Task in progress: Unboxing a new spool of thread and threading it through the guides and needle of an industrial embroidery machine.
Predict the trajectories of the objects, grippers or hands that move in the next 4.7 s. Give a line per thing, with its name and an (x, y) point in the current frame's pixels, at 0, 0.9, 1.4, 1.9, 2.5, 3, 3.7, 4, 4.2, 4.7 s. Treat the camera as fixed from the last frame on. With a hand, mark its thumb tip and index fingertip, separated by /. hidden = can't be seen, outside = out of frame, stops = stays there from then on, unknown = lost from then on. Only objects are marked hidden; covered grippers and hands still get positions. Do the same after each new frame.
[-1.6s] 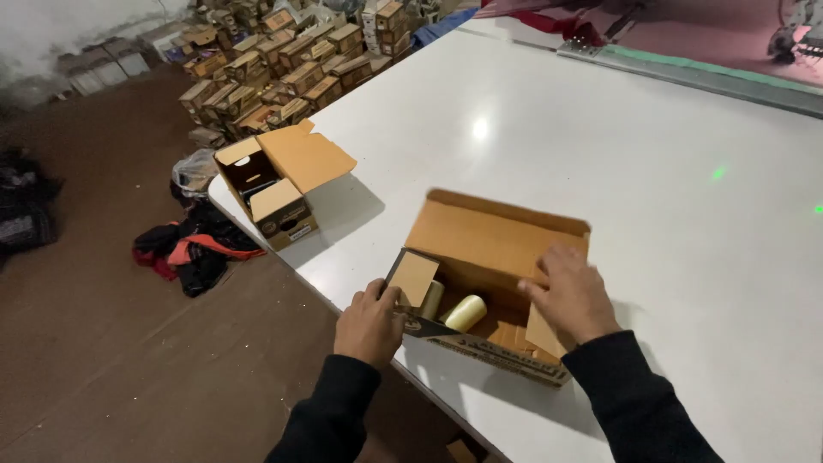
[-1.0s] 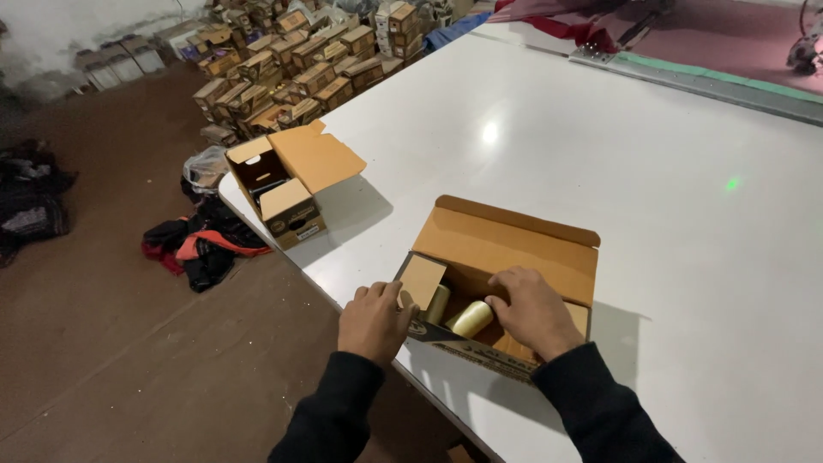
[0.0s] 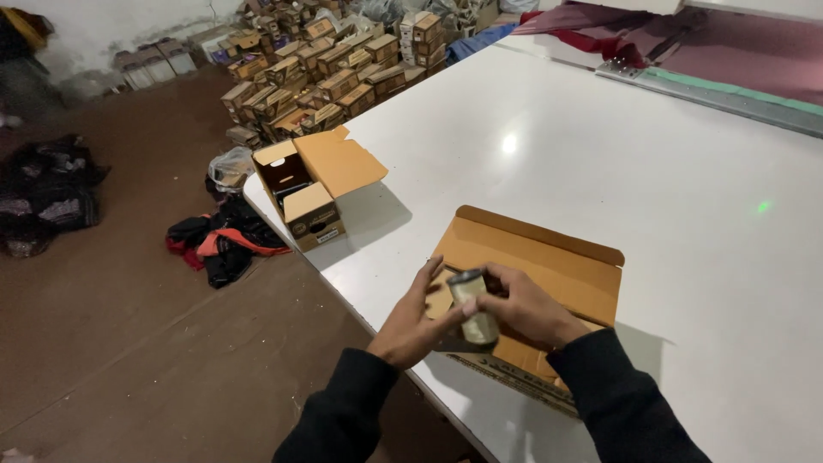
pale yellow thread spool: (473, 309) (472, 291) (489, 289) (538, 269) (556, 282) (544, 272) (447, 242) (246, 255) (98, 256) outside
left hand: (477, 312)/(435, 263) (380, 272)/(385, 303) (379, 250)/(418, 252) (395, 244)/(429, 241) (478, 313)/(482, 306) (466, 308)/(486, 304) (363, 298)/(360, 240) (154, 288)/(134, 258) outside outside
right hand: (461, 306)/(453, 288) (476, 273)/(497, 273) (504, 249)/(505, 267) (538, 267)/(521, 257) (563, 249)/(532, 278) (544, 253)/(517, 262) (417, 258)/(435, 239) (247, 281)/(242, 236) (113, 280)/(82, 233) outside

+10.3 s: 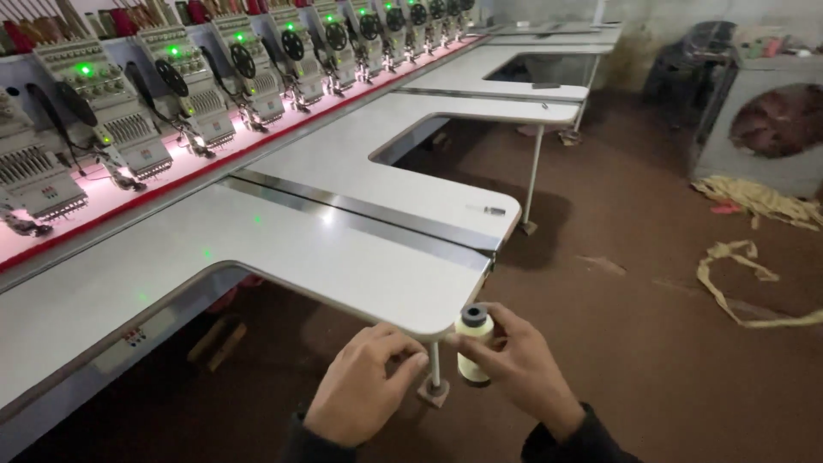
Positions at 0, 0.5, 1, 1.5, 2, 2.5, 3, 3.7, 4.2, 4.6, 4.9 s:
pale yellow thread spool: (475, 343) (504, 286) (504, 282) (476, 292) (440, 288) (443, 261) (443, 261) (443, 261) (443, 261) hidden hidden
left hand: (421, 356)/(418, 369) (451, 308)/(451, 316) (450, 301)/(448, 306) (448, 271)/(447, 274) (416, 248)/(415, 251) (418, 224)/(415, 216) (413, 222)/(401, 213) (428, 240)/(410, 232) (345, 353)/(311, 338) outside unknown
right hand: (450, 339)/(457, 327) (476, 308)/(477, 285) (484, 306)/(481, 277) (464, 311)/(460, 294) (432, 308)/(432, 288) (455, 237)/(462, 219) (443, 222)/(440, 205) (452, 238)/(441, 218) (383, 309)/(361, 274) outside outside

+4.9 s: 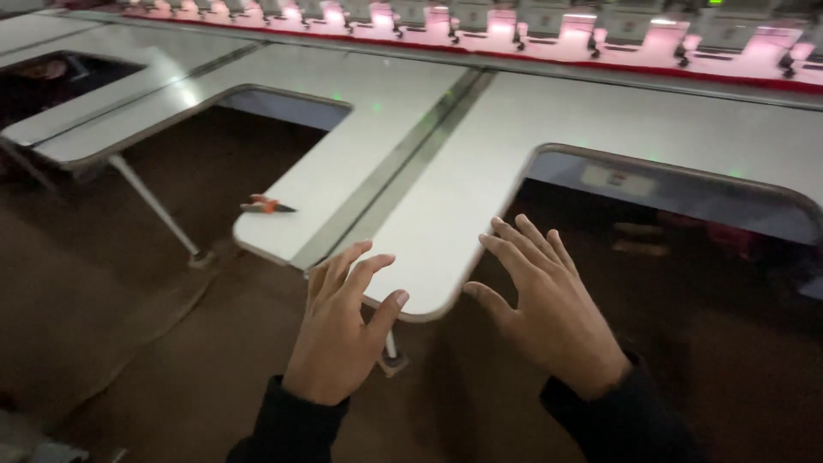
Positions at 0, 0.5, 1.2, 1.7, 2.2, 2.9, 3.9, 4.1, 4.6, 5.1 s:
left hand: (401, 297)/(391, 264) (208, 250)/(203, 227) outside outside outside outside (97, 6)/(100, 8) (110, 2)/(111, 7) (118, 2)/(123, 3) (128, 9)/(132, 13)
right hand: (468, 293)/(483, 237) (280, 229)/(285, 200) (53, 177)/(39, 134) (21, 121)/(17, 92) outside (39, 35)/(45, 25) (122, 22)/(129, 24) (127, 23)/(134, 26) (147, 23)/(148, 22) (151, 25)/(147, 26)

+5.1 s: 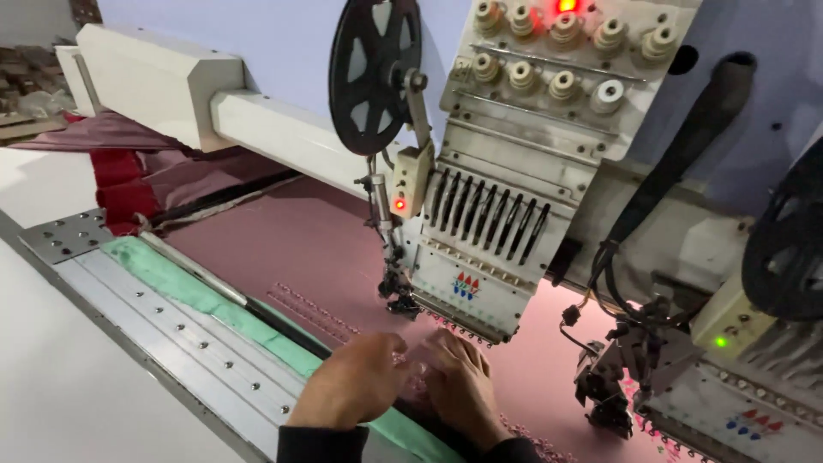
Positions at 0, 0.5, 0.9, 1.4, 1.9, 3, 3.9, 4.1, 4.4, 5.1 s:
left hand: (421, 365)/(404, 350) (418, 342)/(427, 341) (421, 324)/(421, 330) (405, 335)/(413, 338) (406, 330)/(413, 334) (418, 324)/(420, 327) (463, 240)/(467, 239) (469, 242)/(472, 240) (469, 251)/(467, 249) (472, 247)/(476, 242)
right hand: (432, 368)/(408, 359) (421, 377)/(422, 349) (431, 375)/(421, 355) (487, 209)/(478, 180) (477, 181)/(474, 176) (480, 217)/(482, 212) (461, 246)/(466, 245) (493, 222)/(488, 210) (493, 205)/(499, 206) (493, 202)/(492, 206)

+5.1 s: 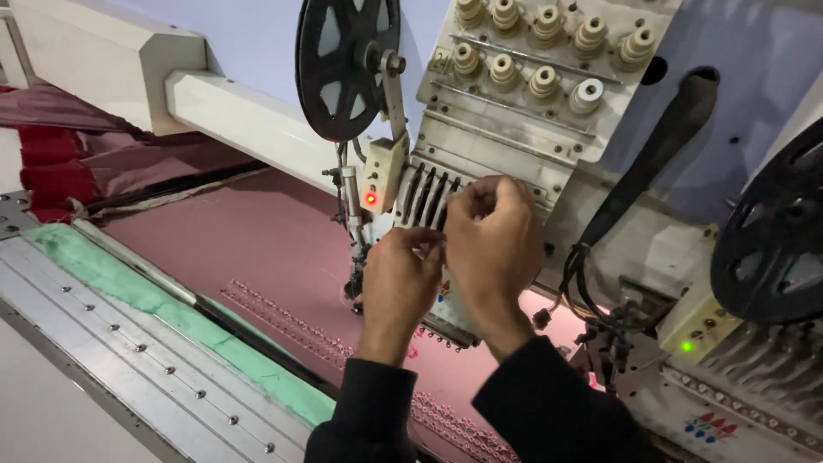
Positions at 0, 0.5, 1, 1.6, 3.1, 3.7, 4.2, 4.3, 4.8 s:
left hand: (443, 247)/(447, 242) (452, 245)/(460, 238) (455, 251)/(471, 246) (428, 236)/(432, 222) (389, 342)/(387, 351) (356, 314)/(360, 334) (388, 336)/(384, 352) (388, 339)/(380, 352) (401, 334)/(400, 342)
right hand: (466, 201)/(465, 205) (475, 200)/(469, 195) (462, 188)/(462, 197) (465, 194)/(463, 191) (366, 405)/(344, 400) (393, 352)/(384, 350) (390, 368)/(377, 372) (389, 363)/(380, 376) (389, 372)/(375, 385)

